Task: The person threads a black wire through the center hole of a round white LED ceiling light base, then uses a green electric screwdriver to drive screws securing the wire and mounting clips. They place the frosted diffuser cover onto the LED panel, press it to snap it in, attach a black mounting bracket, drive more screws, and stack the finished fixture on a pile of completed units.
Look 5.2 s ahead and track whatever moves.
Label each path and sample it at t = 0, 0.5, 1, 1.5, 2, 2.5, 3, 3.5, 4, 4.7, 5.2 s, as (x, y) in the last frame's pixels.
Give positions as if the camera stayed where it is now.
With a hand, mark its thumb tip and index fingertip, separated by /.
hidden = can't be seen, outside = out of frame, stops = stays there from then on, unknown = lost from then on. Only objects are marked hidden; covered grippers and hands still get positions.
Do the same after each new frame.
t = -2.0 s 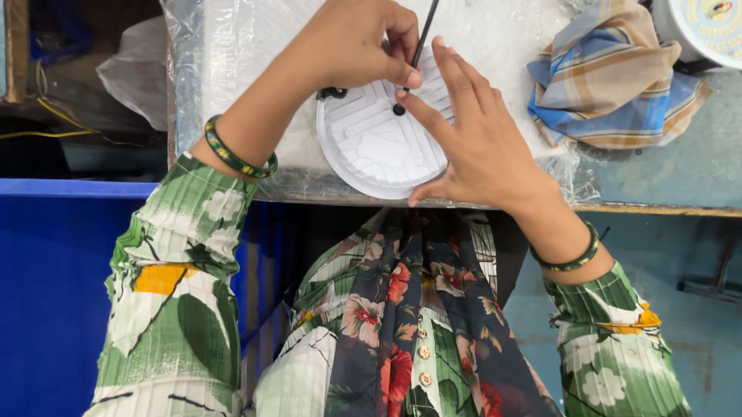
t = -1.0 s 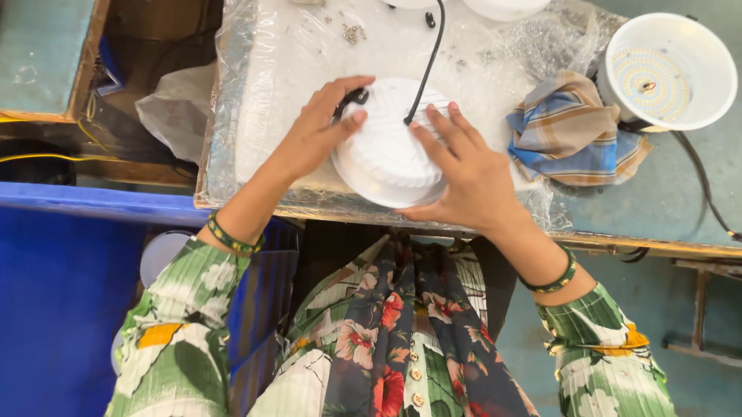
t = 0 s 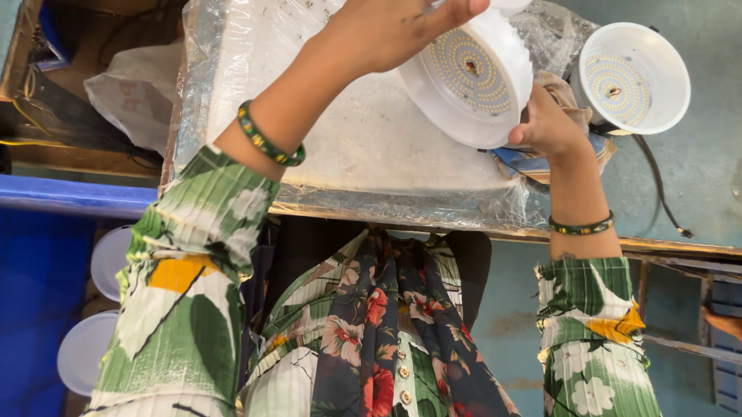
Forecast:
round white LED light fixture with black wire: (468, 73) (427, 117) (385, 155) (385, 155) (385, 155) (385, 155) (385, 155) (380, 163) (378, 166) (375, 164) (372, 162)
small black cable clamp: (415, 14) (415, 14) (415, 14) (415, 14) (415, 14) (415, 14) (415, 14) (415, 14) (415, 14) (400, 40) (390, 58)
right hand: (516, 138)/(490, 67) (455, 199)/(454, 80) (442, 281)/(442, 256) (417, 291)/(418, 289) (573, 341)/(563, 368) (546, 348)/(541, 354) (441, 253)/(447, 244) (404, 99)/(400, 101) (402, 106)/(404, 114) (403, 93)/(393, 93) (402, 92)/(392, 94)

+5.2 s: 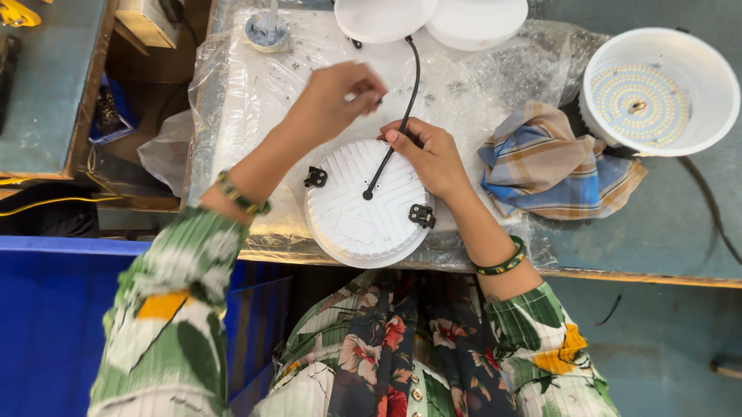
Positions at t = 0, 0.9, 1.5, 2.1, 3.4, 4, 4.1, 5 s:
small black cable clamp: (378, 102) (345, 123) (350, 148) (366, 185) stops
left hand: (373, 94)/(377, 91) (344, 132)/(346, 121) (344, 158)/(346, 147) (359, 184)/(363, 177) (360, 194)/(365, 178) (362, 189)/(367, 176) (362, 189)/(368, 177) (358, 181)/(365, 177)
right hand: (390, 135)/(384, 135) (390, 137)/(386, 139) (385, 135)/(387, 144) (378, 136)/(380, 141) (373, 137)/(380, 142) stops

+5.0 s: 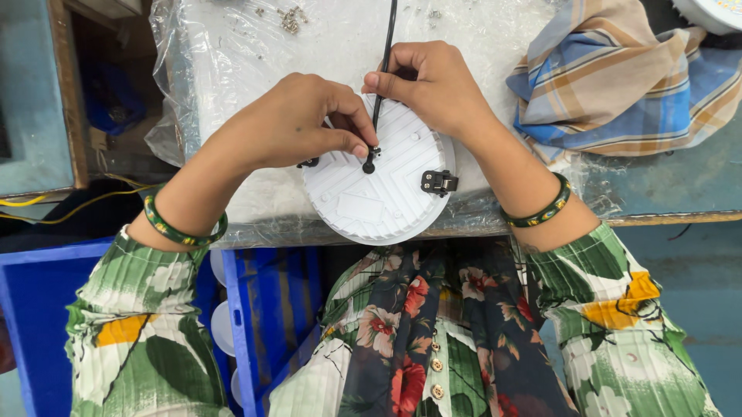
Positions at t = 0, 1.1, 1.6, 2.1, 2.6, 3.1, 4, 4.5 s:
small black cable clamp: (373, 152) (379, 155) (388, 148) (387, 154) (385, 154) (386, 154) (390, 153) (382, 152)
green electric screwdriver: hidden hidden hidden hidden (490, 78) (468, 67) (451, 95) (479, 91)
left hand: (358, 148)/(366, 141) (371, 150)/(367, 142) (387, 154)/(385, 140) (389, 163)/(381, 153) (389, 163)/(381, 157) (391, 162)/(383, 156) (395, 160)/(388, 149) (380, 197)/(391, 146)
right hand: (368, 81)/(388, 90) (390, 51)/(401, 70) unknown

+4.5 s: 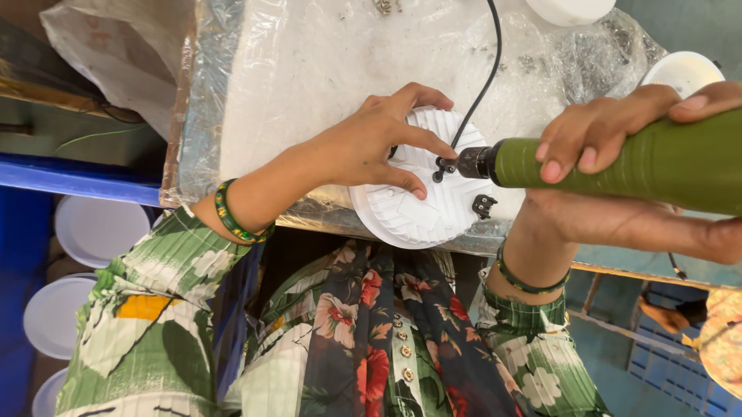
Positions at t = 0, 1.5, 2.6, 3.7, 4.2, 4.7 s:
round white LED light fixture with black wire: (422, 177) (422, 163) (423, 171) (427, 161) (426, 166) (427, 170)
green electric screwdriver: (620, 160) (530, 218) (585, 199) (534, 224) (572, 208) (574, 212)
left hand: (419, 202)/(449, 161) (420, 222)/(439, 122) (426, 194)/(446, 123) (428, 218)/(443, 119) (434, 214)/(447, 105) (427, 205)/(451, 154)
right hand: outside/(673, 113) (583, 222)/(608, 242) (689, 230)/(649, 218) (619, 220)/(603, 212) (633, 237)/(629, 216) (676, 243)/(656, 231)

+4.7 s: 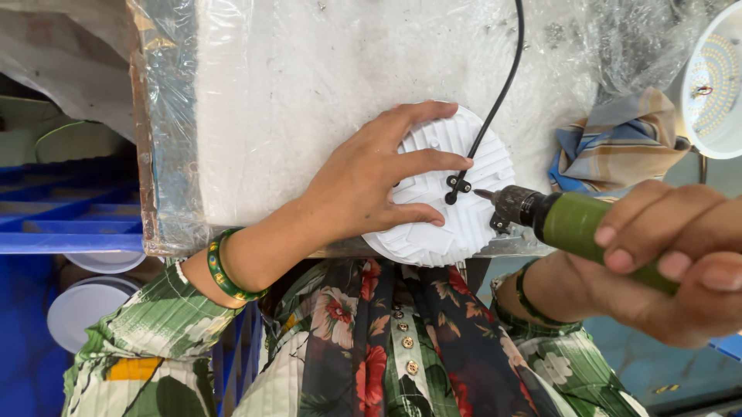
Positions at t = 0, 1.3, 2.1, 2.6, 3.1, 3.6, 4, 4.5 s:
green electric screwdriver: (609, 237) (621, 234) (608, 235) (709, 171) hidden hidden hidden hidden
left hand: (438, 223)/(465, 168) (441, 221)/(457, 163) (446, 222)/(460, 165) (430, 210)/(449, 131) (425, 176)/(437, 122) (421, 179)/(431, 129) (419, 187)/(432, 137) (425, 193)/(425, 119)
right hand: (732, 289)/(708, 271) outside/(709, 249) (714, 256)/(674, 247) (637, 148)/outside (718, 87)/(736, 77) (419, 224)/(423, 213) (401, 183)/(407, 162) (408, 176)/(413, 156)

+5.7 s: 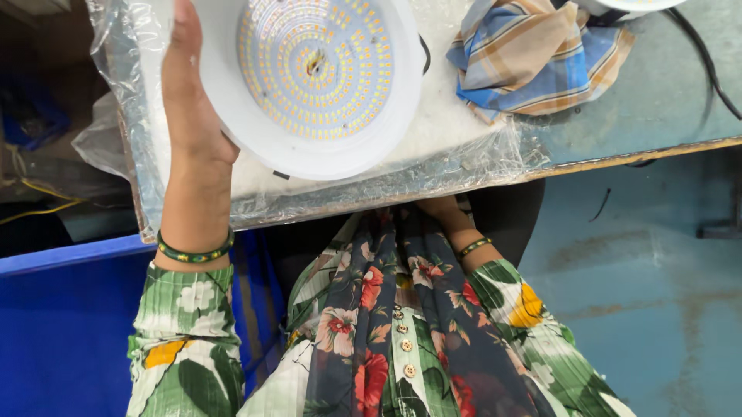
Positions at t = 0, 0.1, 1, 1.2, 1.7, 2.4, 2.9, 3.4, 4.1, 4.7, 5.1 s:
round white LED light fixture with black wire: (311, 67) (316, 84) (317, 98) (313, 99) (304, 95) (313, 97) (336, 93) (335, 87) (316, 82) stops
blue and tan plaid cloth: (537, 60) (537, 60) (537, 60) (537, 60) (537, 60) (537, 60) (528, 44) (530, 66) (491, 103) (449, 99) (408, 109)
left hand: (183, 28)/(226, 5) (217, 37)/(249, 35) (255, 66)/(242, 46) (252, 66)/(242, 51) (246, 72)/(237, 46) (257, 72)/(239, 44) (276, 79)/(261, 48) (281, 94)/(272, 55) (526, 215)/(529, 78) (469, 185)/(475, 65) (499, 223)/(512, 74)
right hand: (397, 182)/(398, 161) (396, 179)/(396, 158) (475, 286)/(472, 276) (553, 300)/(533, 317) outside/(511, 390) (413, 342)/(393, 328) (478, 74)/(501, 30) (483, 97)/(501, 58) (518, 120)/(542, 59) (511, 120)/(521, 69) (486, 96)/(491, 67)

